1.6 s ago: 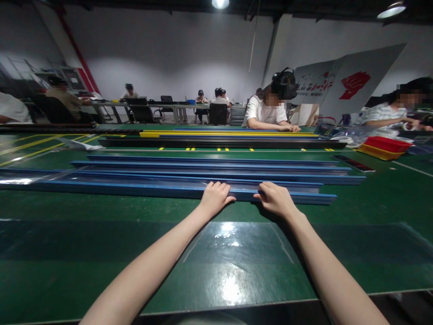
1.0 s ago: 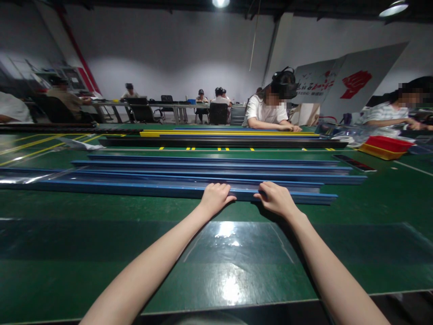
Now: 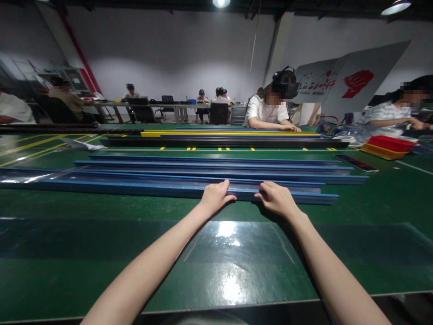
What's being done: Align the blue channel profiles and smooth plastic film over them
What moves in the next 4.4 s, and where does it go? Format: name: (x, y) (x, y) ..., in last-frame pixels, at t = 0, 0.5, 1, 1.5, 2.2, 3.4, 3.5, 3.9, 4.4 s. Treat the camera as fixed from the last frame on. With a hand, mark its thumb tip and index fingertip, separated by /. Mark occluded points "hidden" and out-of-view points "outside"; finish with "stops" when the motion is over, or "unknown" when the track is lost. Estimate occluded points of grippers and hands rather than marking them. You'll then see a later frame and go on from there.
left hand: (236, 198)/(226, 189) (237, 198)/(227, 189) (237, 198)/(228, 190) (237, 198)/(229, 189) (237, 198)/(228, 191) (236, 198)/(228, 193) (234, 198)/(228, 193) (225, 196)/(228, 191) (212, 196)/(210, 190)
right hand: (256, 194)/(261, 195) (256, 194)/(261, 195) (255, 195)/(259, 195) (250, 193)/(253, 195) (251, 193)/(255, 196) (251, 194)/(248, 193) (252, 194)/(248, 194) (247, 193)/(248, 195) (235, 194)/(240, 194)

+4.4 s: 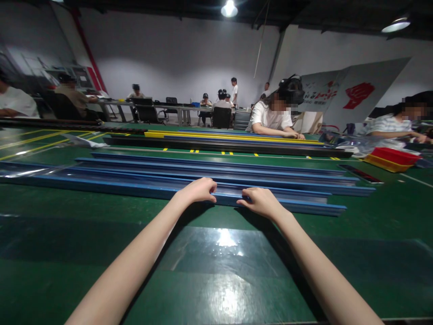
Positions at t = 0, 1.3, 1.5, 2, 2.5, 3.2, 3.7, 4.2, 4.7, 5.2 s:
long blue channel profile with clear film: (157, 189) (167, 191) (168, 190) (168, 189) (170, 190) stops
left hand: (215, 201)/(213, 195) (219, 201)/(215, 195) (219, 202)/(214, 195) (220, 201)/(213, 194) (225, 201)/(218, 195) stops
right hand: (239, 201)/(244, 201) (249, 201)/(255, 202) (241, 202)/(248, 201) (242, 199)/(248, 200) (247, 200)/(253, 201) stops

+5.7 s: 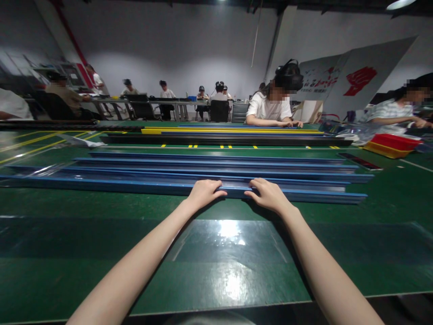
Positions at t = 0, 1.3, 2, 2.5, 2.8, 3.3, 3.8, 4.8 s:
long blue channel profile with clear film: (173, 187) (173, 187) (172, 187) (173, 187) (173, 187) (174, 187) (180, 186) (189, 187)
right hand: (246, 192)/(249, 189) (246, 192)/(260, 192) (246, 192)/(259, 191) (246, 192)/(258, 191) (246, 192)/(251, 191) (242, 191)/(246, 192) (250, 190)/(254, 192) (248, 191)/(254, 190)

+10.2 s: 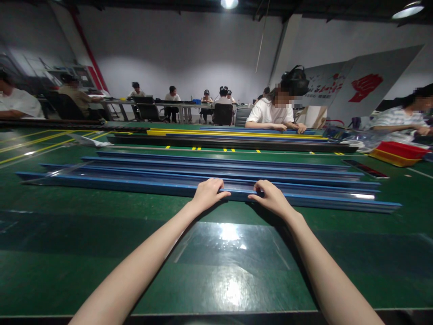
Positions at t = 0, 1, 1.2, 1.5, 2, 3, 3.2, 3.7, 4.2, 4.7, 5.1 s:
right hand: (250, 194)/(255, 194) (244, 195)/(249, 196) (245, 195)/(249, 197) (245, 195)/(249, 197) (247, 194)/(250, 197) (247, 195)/(245, 192) (247, 195)/(247, 195) stops

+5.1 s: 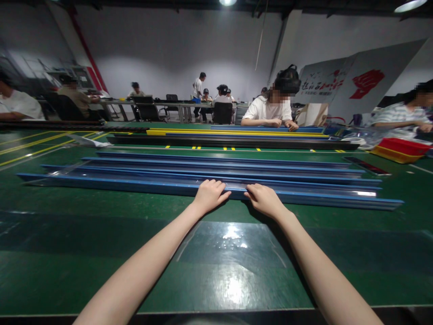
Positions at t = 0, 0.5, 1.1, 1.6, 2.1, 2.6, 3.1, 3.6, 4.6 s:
long blue channel profile with clear film: (206, 189) (206, 189) (206, 188) (206, 189) (206, 189) (206, 188) (205, 189) (205, 189) (222, 189)
right hand: (246, 193)/(248, 195) (246, 193)/(248, 196) (246, 193)/(248, 196) (246, 193)/(248, 195) (246, 193)/(248, 196) (245, 193)/(248, 195) (242, 193)/(244, 194) (244, 193)/(245, 194) (252, 194)/(256, 193)

